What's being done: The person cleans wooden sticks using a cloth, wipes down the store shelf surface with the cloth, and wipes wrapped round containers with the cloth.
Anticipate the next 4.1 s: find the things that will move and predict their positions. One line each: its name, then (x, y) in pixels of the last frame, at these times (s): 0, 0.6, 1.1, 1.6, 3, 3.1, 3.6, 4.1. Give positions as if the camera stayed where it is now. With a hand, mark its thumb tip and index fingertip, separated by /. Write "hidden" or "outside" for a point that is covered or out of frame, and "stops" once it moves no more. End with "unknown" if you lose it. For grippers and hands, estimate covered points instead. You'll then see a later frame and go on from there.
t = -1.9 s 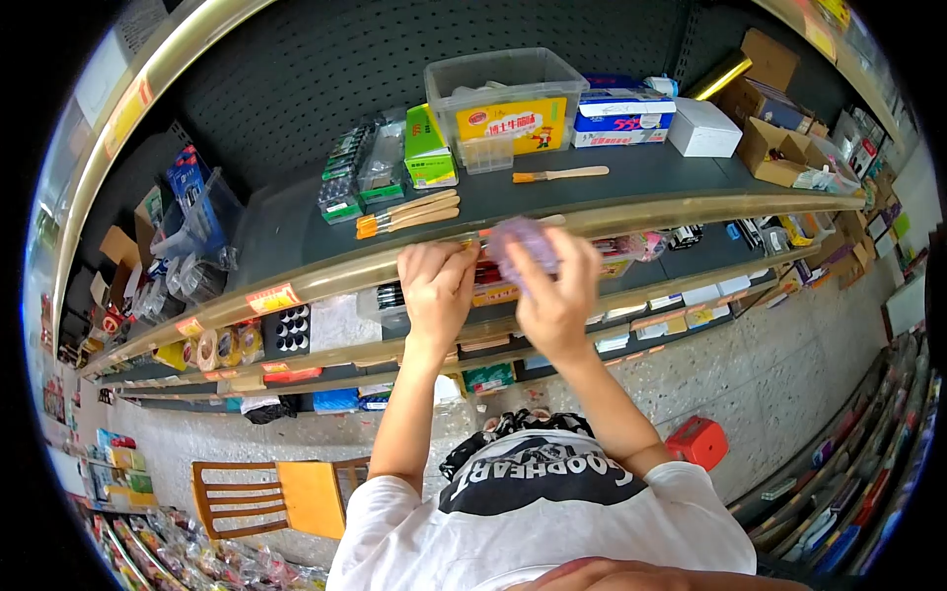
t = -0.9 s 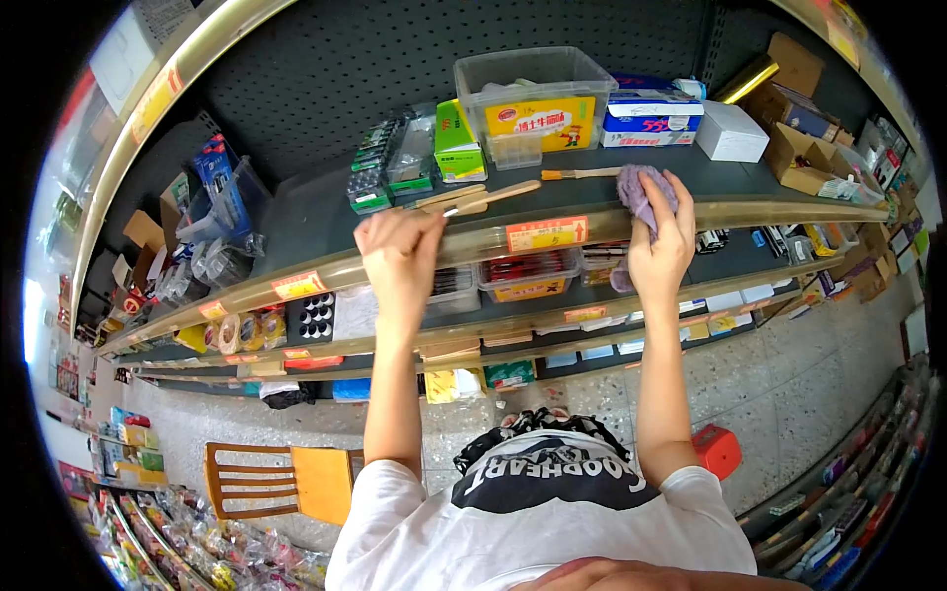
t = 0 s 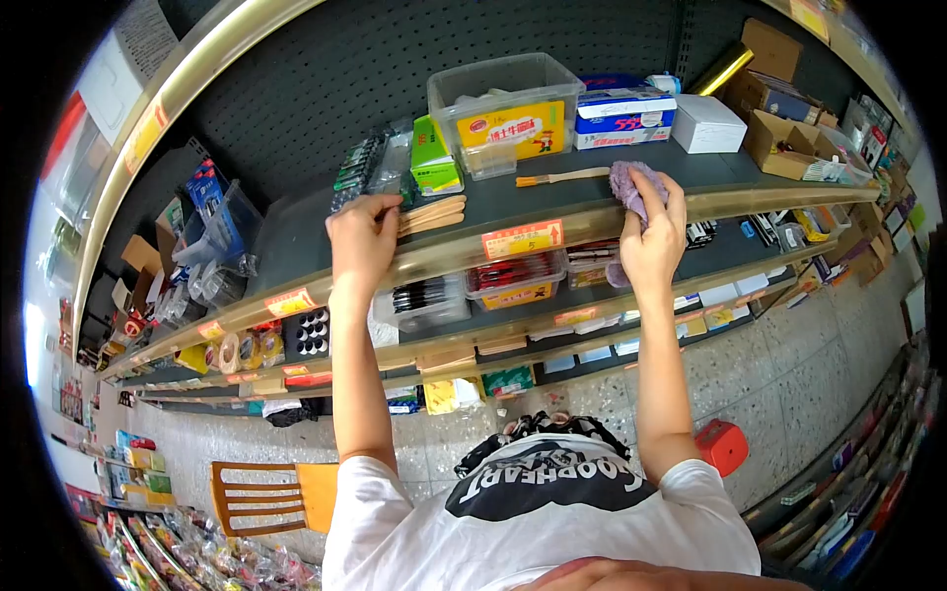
purple cloth: (633, 186) (640, 186) (639, 189) (538, 223) (515, 228) (536, 216) (594, 208) (534, 231)
wooden-handled brush with orange bristles: (567, 176) (568, 176) (534, 187) (497, 224) (490, 231) (495, 227) (504, 228) (498, 234)
left hand: (393, 212)/(396, 198) (543, 184)/(533, 176) (509, 205)/(500, 194) (469, 251)/(467, 234) (473, 252)/(467, 233) (474, 250)/(467, 232) (475, 249)/(474, 243) (478, 250)/(478, 248)
right hand: (637, 212)/(633, 173) (643, 213)/(641, 174) (641, 214)/(639, 174) (552, 250)/(530, 214) (533, 257)/(508, 221) (550, 244)/(526, 207) (600, 237)/(589, 194) (551, 257)/(527, 222)

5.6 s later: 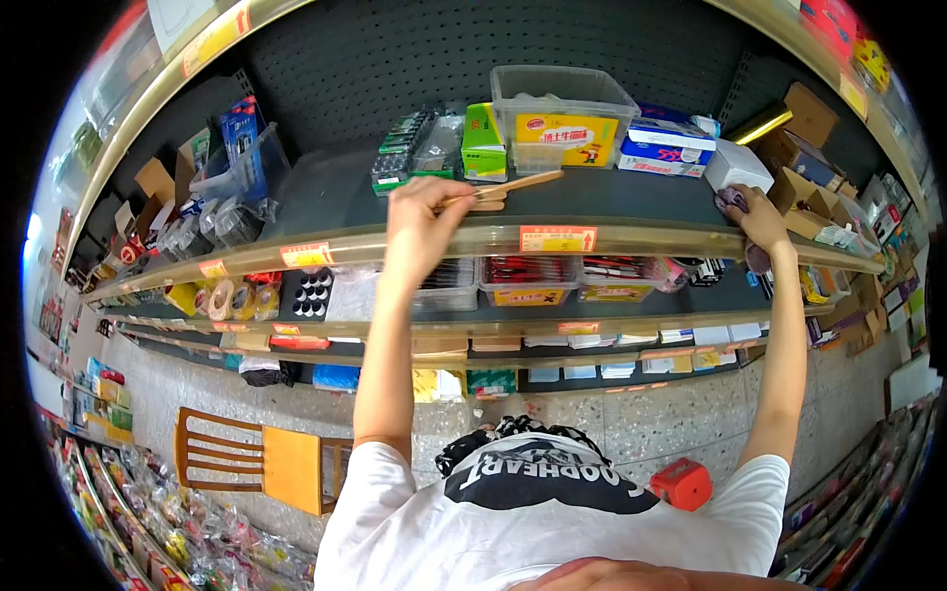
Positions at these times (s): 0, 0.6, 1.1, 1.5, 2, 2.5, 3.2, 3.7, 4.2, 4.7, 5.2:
purple cloth: (732, 202) (732, 203) (673, 181) (375, 184) (323, 215) (303, 221) (270, 228) (305, 179) (319, 159) (373, 155) (382, 164)
wooden-handled brush with orange bristles: (506, 186) (455, 191) (455, 189) hidden hidden hidden hidden hidden hidden hidden hidden
left hand: (470, 200)/(467, 190) (412, 203)/(413, 190) (348, 305)/(343, 290) (263, 309)/(255, 294) (244, 277)/(233, 261) (252, 263)/(237, 247) stops
right hand: (731, 208)/(733, 185) (733, 205)/(733, 185) (692, 180)/(677, 154) (401, 182)/(369, 166) (344, 229)/(312, 219) (313, 229)/(293, 237) (289, 233)/(261, 238) (315, 184)/(298, 178) (318, 161)/(313, 160) (368, 152)/(359, 146) (374, 158)/(366, 155)

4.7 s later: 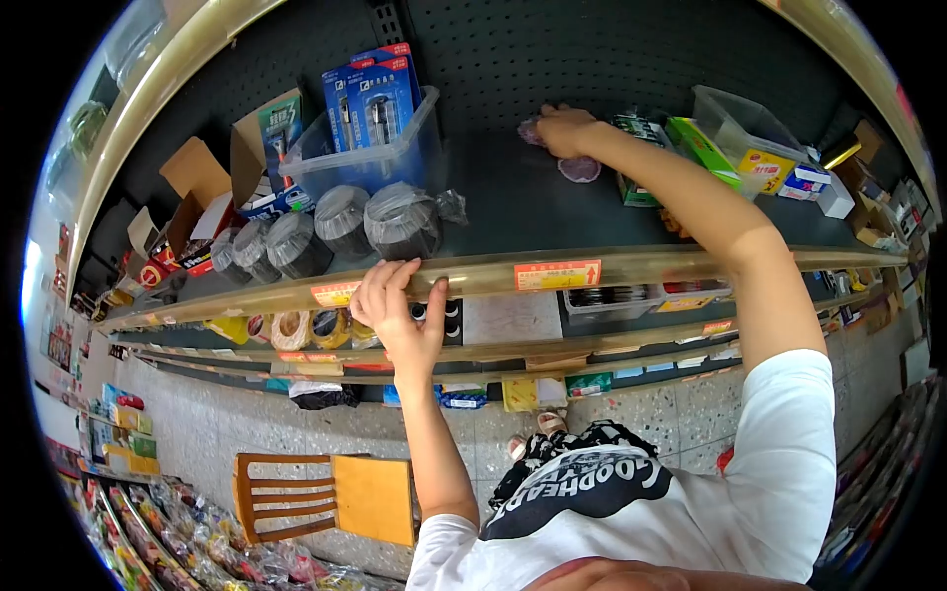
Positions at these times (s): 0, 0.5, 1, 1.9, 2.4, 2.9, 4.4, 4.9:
purple cloth: (559, 149) (580, 163) (567, 227) (546, 157) (547, 237) (492, 152) (497, 240) (580, 230)
right hand: (558, 146)/(534, 136) (573, 155)/(554, 149) (599, 228)/(549, 229) (551, 158)/(512, 153) (568, 236)/(520, 250) (479, 147)/(457, 135) (513, 251)/(472, 258) (601, 233)/(554, 240)

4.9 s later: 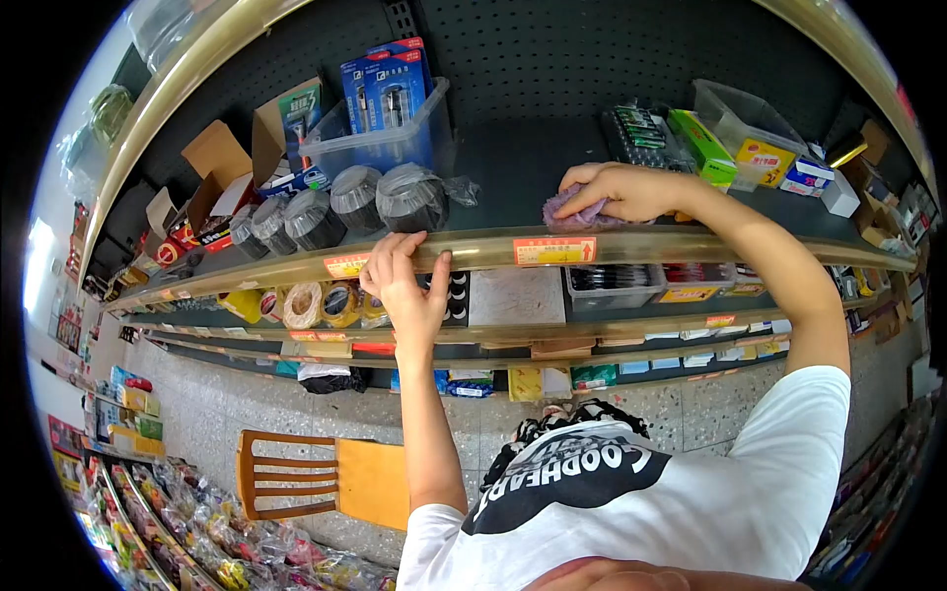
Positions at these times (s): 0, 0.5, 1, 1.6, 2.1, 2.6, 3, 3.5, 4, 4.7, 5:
purple cloth: (577, 210) (525, 188) (499, 207) (571, 212) (522, 191) (491, 149) (496, 158) (556, 175) (554, 174) (534, 166) (506, 146)
right hand: (598, 213)/(552, 218) (535, 182)/(493, 185) (516, 200)/(473, 214) (599, 223)/(550, 219) (531, 189)/(489, 186) (490, 148)/(460, 143) (499, 155)/(466, 157) (546, 142)/(525, 131) (542, 183)/(519, 151) (528, 164)/(493, 157) (499, 141)/(474, 136)

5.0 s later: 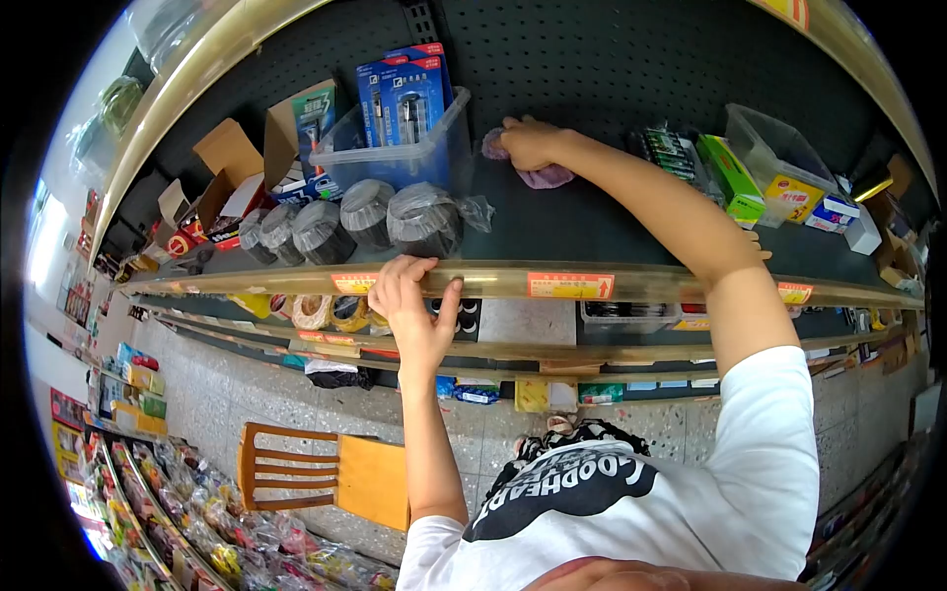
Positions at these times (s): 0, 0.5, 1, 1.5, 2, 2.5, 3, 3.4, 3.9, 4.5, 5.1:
purple cloth: (527, 163) (536, 169) (591, 220) (597, 221) (566, 166) (581, 186) (605, 234) (605, 223) (591, 172) (603, 220) (598, 37)
left hand: (454, 283)/(430, 262) (455, 282)/(432, 262) (512, 238)/(510, 220) (522, 188)/(521, 171) (523, 199)/(519, 179) stops
right hand: (521, 157)/(494, 150) (528, 164)/(499, 155) (583, 216)/(543, 205) (588, 212)/(557, 200) (556, 159)/(539, 149) (570, 177)/(554, 169) (609, 247)/(587, 229) (590, 208)/(582, 202) (585, 155)/(586, 153) (596, 199)/(593, 188) (606, 51)/(584, 5)

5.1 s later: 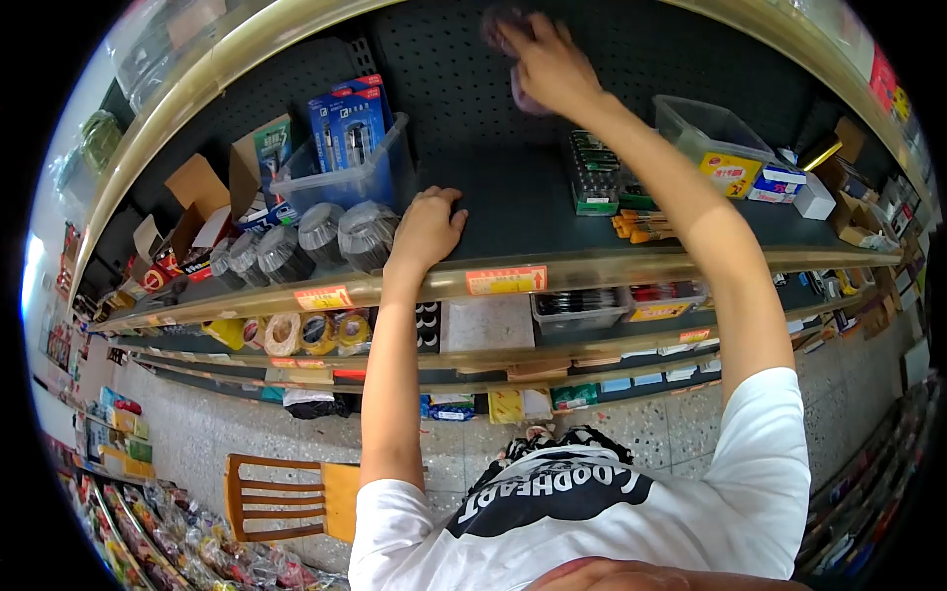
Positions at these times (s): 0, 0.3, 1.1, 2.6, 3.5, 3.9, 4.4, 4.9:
purple cloth: (515, 52) (506, 18) (397, 31) (468, 76) (479, 101) (492, 123) (489, 29) (517, 40)
right hand: (524, 63)/(500, 24) (509, 19)/outside (377, 14)/outside (493, 84)/(461, 79) (471, 130)/(448, 125) (472, 153)/(460, 142) (506, 40)/(471, 29) (540, 55)/(498, 48)

